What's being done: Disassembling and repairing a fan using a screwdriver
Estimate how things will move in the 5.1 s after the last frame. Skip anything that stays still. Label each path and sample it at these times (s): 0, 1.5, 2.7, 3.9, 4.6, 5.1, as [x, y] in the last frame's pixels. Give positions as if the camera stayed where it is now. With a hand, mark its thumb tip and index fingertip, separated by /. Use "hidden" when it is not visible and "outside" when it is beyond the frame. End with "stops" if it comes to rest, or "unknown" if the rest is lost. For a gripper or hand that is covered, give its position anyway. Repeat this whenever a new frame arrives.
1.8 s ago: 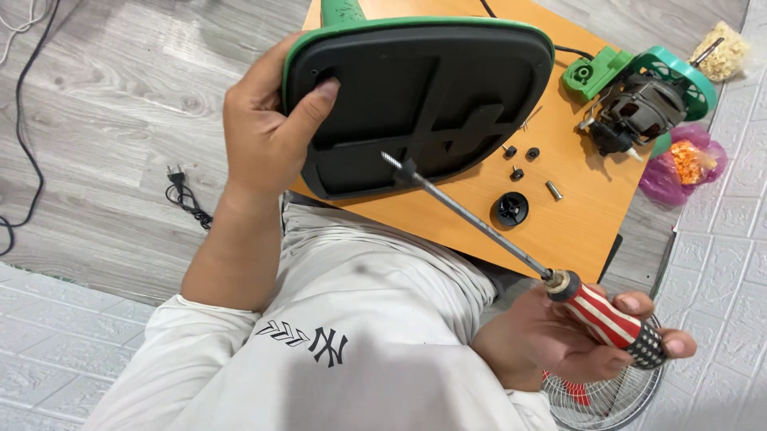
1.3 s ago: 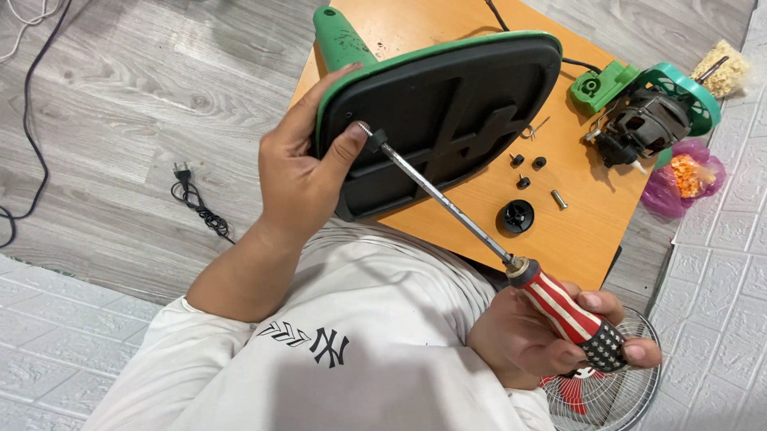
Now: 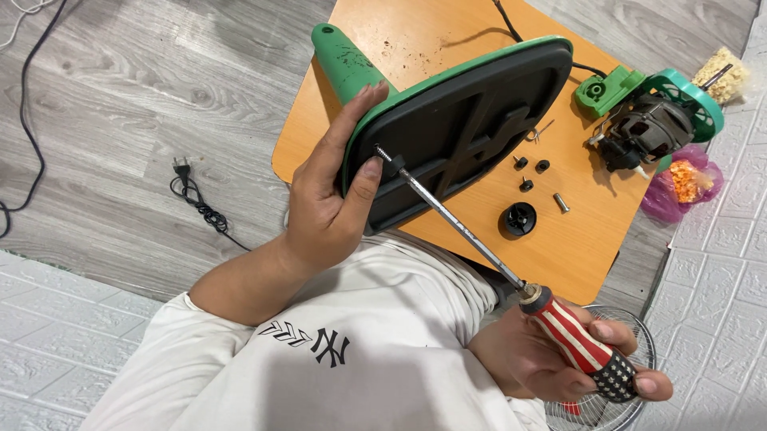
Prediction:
screwdriver with American flag handle: [527, 293] [513, 309] [505, 317] [500, 317] [502, 320] [497, 324]
black rubber foot with screw: [397, 163] [391, 168] [386, 165] [380, 159] stops
left hand: [379, 165]/[368, 96] [396, 175]/[405, 147] [387, 166]/[397, 149] [383, 160]/[395, 138] [385, 162]/[394, 141] [384, 163]/[394, 134]
right hand: [621, 390]/[630, 373] [563, 419]/[648, 417] outside/[614, 404] [550, 424]/[587, 426] outside/[624, 416] [545, 422]/[590, 430]

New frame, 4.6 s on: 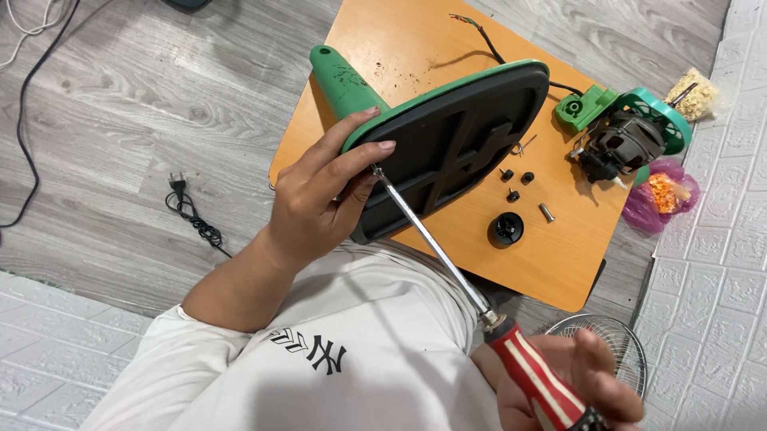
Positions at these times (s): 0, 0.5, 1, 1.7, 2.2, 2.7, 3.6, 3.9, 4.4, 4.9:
screwdriver with American flag handle: [490, 318] [486, 322] [486, 311] [480, 315] [491, 306] [490, 304] [496, 300] [483, 308] [492, 298] [484, 299]
left hand: [379, 171]/[387, 150] [378, 171]/[388, 144] [373, 170]/[385, 139] [377, 167]/[388, 138] [378, 163]/[390, 133] stops
right hand: [557, 427]/[605, 404] [532, 415]/[573, 419] [550, 403]/[579, 399] [519, 405]/[554, 420] [517, 411]/[596, 382] [522, 412]/[594, 372] [562, 421]/[596, 377] [512, 403]/[592, 389] [553, 398]/[598, 377] [527, 413]/[602, 417]

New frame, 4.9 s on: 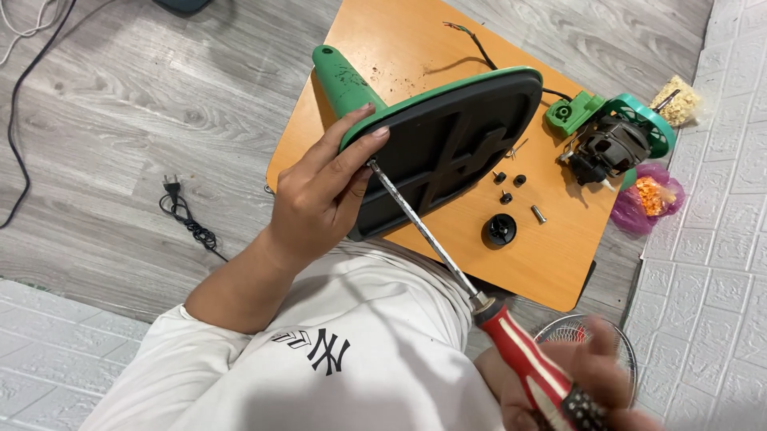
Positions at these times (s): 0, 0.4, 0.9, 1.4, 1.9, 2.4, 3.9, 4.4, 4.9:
screwdriver with American flag handle: [479, 300] [479, 302] [473, 305] [475, 299] [465, 312] [482, 317] [554, 291] [542, 301] [534, 305]
green fan base with black underside: [431, 148] [431, 150] [433, 149] [430, 153] [424, 147] [416, 133] [418, 129] stops
black rubber foot with screw: [370, 163] [370, 162] [372, 161] [355, 163] [349, 169] [353, 183] [372, 187] stops
left hand: [371, 165]/[385, 135] [370, 165]/[383, 135] [373, 165]/[384, 135] [377, 181]/[368, 89] [366, 179]/[368, 120] [372, 180]/[361, 125] [389, 197]/[373, 149] [379, 187]/[383, 162] [373, 185]/[384, 158]
right hand: [524, 412]/[596, 413] [504, 417]/[594, 404] [502, 399]/[571, 399] [523, 421]/[591, 408] [502, 407]/[568, 376] [543, 406]/[584, 380] [718, 352]/[738, 342] [710, 415]/[700, 354] [642, 421]/[642, 345]

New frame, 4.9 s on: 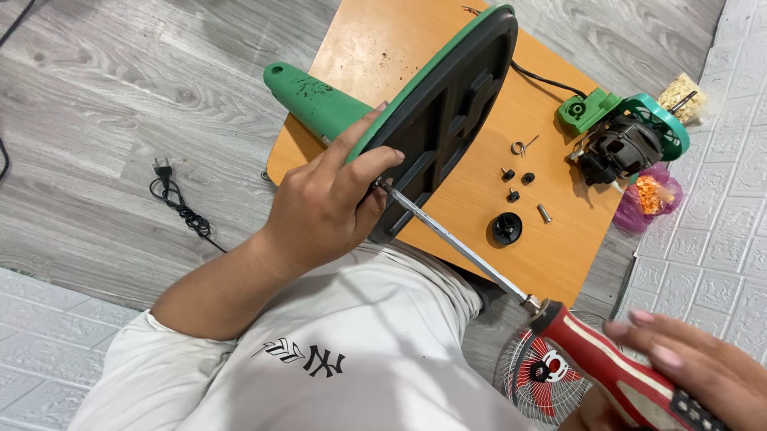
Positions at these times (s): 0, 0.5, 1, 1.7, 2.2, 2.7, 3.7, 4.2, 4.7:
screwdriver with American flag handle: [532, 305] [520, 311] [522, 296] [521, 288] [520, 281] [516, 287] [514, 280] [517, 274] [518, 282]
right hand: [631, 425]/[640, 354] [610, 416]/[637, 370] [630, 425]/[689, 367] [622, 426]/[687, 382] outside/[695, 374] outside/[681, 392] outside/[699, 398] [633, 412]/[699, 378] [613, 418]/[686, 403]

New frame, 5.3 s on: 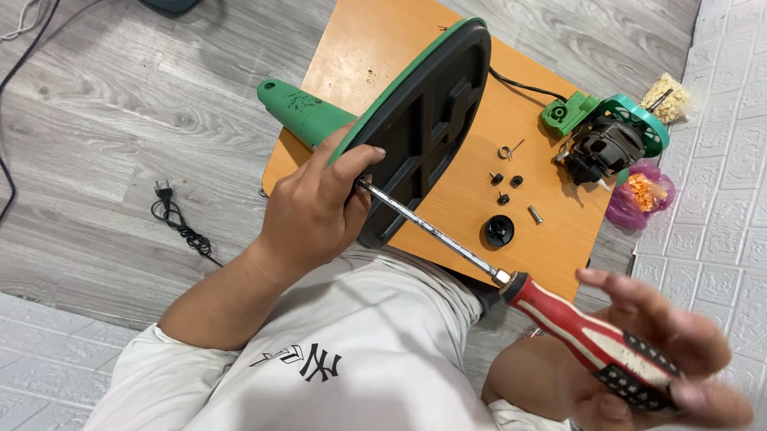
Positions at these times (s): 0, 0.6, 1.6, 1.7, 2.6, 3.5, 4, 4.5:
screwdriver with American flag handle: [502, 278] [497, 274] [494, 274] [494, 270] [480, 279] [483, 284] [486, 286] [497, 274]
right hand: [620, 406]/[659, 355] [602, 397]/[659, 385] [573, 373]/[648, 326] [584, 366]/[640, 322] [563, 366]/[583, 341] [540, 359]/[534, 299] [603, 411]/[585, 322] [588, 358]/[542, 345]

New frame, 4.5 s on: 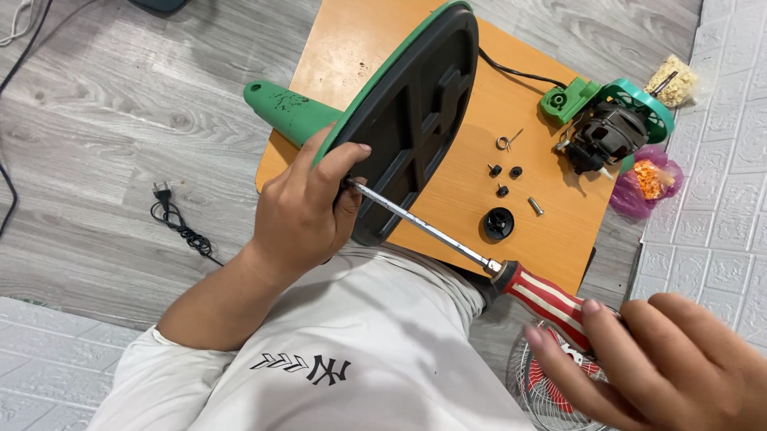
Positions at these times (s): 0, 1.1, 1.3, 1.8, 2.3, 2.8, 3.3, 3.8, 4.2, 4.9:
screwdriver with American flag handle: [494, 267] [489, 251] [487, 252] [623, 317] [592, 300] [581, 272] [565, 275] [559, 274] [553, 270] [552, 274]
green fan base with black underside: [397, 122] [394, 120] [395, 120] [406, 132] [401, 150] [414, 163] stops
black rubber foot with screw: [348, 183] [343, 183] [343, 181] [340, 175] [335, 164] [340, 175] stops
black rubber foot with screw: [502, 190] [502, 190] [502, 190] [502, 190] [502, 190] [502, 190] [497, 201] [491, 212] [487, 222] [486, 243]
left hand: [351, 178]/[359, 149] [347, 178]/[353, 148] [351, 177]/[354, 146] [355, 170]/[354, 143] [348, 161]/[350, 132] [424, 288]/[433, 282] [499, 214]/[514, 204] [490, 202]/[497, 204] [486, 232]/[494, 214] [476, 250]/[489, 235]
right hand: [588, 350]/[540, 339] [587, 276]/[541, 258] [583, 298]/[561, 265] [729, 377]/[736, 339] [667, 350]/[698, 346] [642, 315]/[656, 311] [623, 304]/[618, 297] [620, 301]/[617, 291] [616, 297]/[612, 287] [614, 296]/[613, 280]

